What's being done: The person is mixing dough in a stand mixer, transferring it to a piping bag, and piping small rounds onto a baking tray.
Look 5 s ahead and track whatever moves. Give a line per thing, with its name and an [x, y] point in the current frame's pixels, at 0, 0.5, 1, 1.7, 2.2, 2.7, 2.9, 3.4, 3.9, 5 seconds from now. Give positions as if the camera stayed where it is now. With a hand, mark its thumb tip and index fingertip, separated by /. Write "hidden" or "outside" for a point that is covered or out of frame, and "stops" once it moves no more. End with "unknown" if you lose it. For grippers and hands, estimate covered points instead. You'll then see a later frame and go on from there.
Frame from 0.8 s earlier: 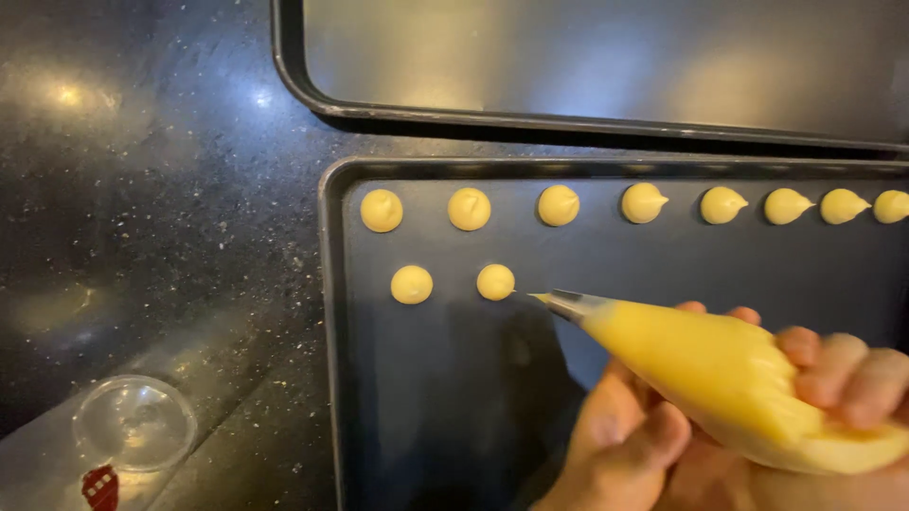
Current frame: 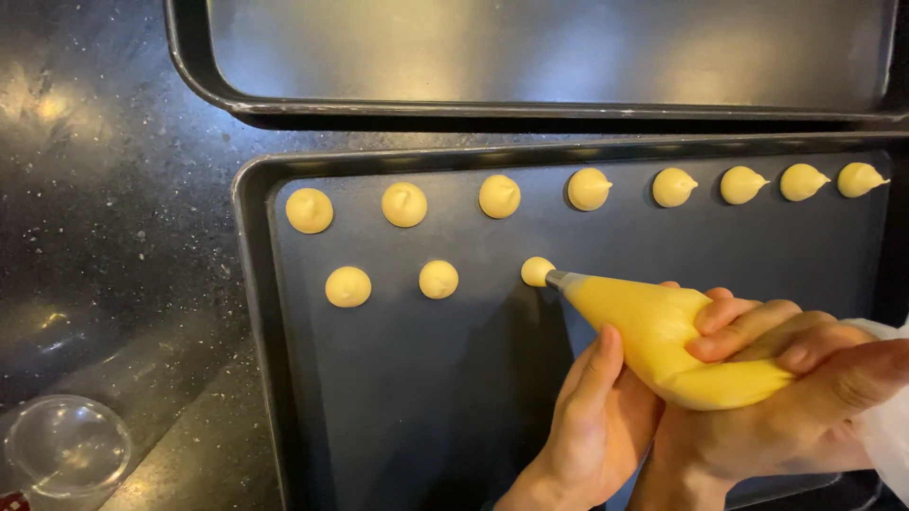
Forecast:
piping bag of yellow dough: [675, 338] [676, 331] [711, 349] [721, 333] [715, 325] [710, 323] [760, 352] [726, 330] [732, 334] [758, 349]
left hand: [600, 326]/[668, 296] [606, 329]/[665, 287] [652, 359]/[686, 290] [648, 314]/[712, 292] [652, 312]/[712, 286] [688, 328]/[707, 282] [730, 360]/[738, 284] [664, 308]/[726, 294] [677, 310]/[736, 295] [718, 326]/[767, 313]
right hand: [887, 375]/[775, 379] outside/[786, 358] [899, 366]/[788, 358] outside/[812, 360] outside/[821, 348] outside/[839, 350] outside/[861, 396] outside/[820, 357] outside/[831, 362] outside/[864, 375]

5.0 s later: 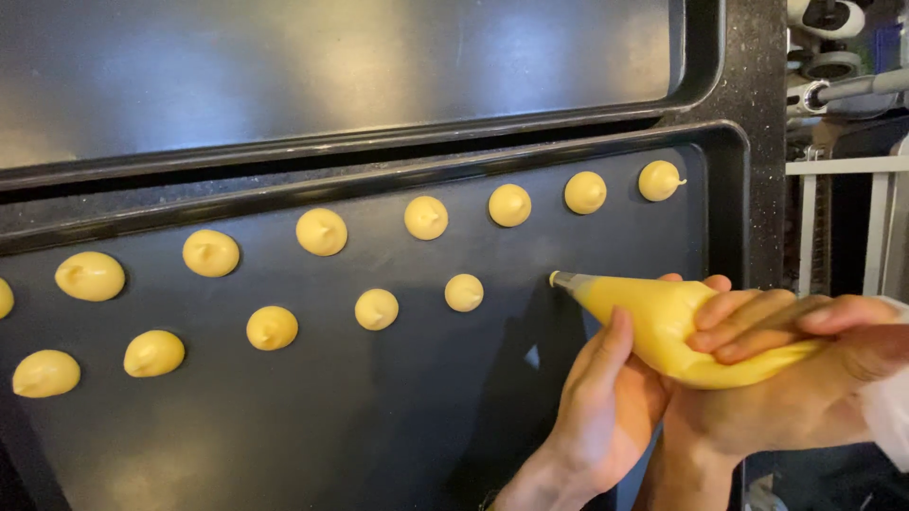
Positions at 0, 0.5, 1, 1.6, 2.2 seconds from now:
piping bag of yellow dough: [675, 326] [685, 342] [699, 338] [729, 346] [723, 353]
left hand: [622, 314]/[682, 284] [631, 323]/[692, 297] [641, 339]/[673, 288] [685, 341]/[725, 299] [670, 325]/[728, 309]
right hand: [905, 367]/[787, 336] [902, 383]/[798, 356] outside/[829, 337] [904, 399]/[801, 367] outside/[828, 365]

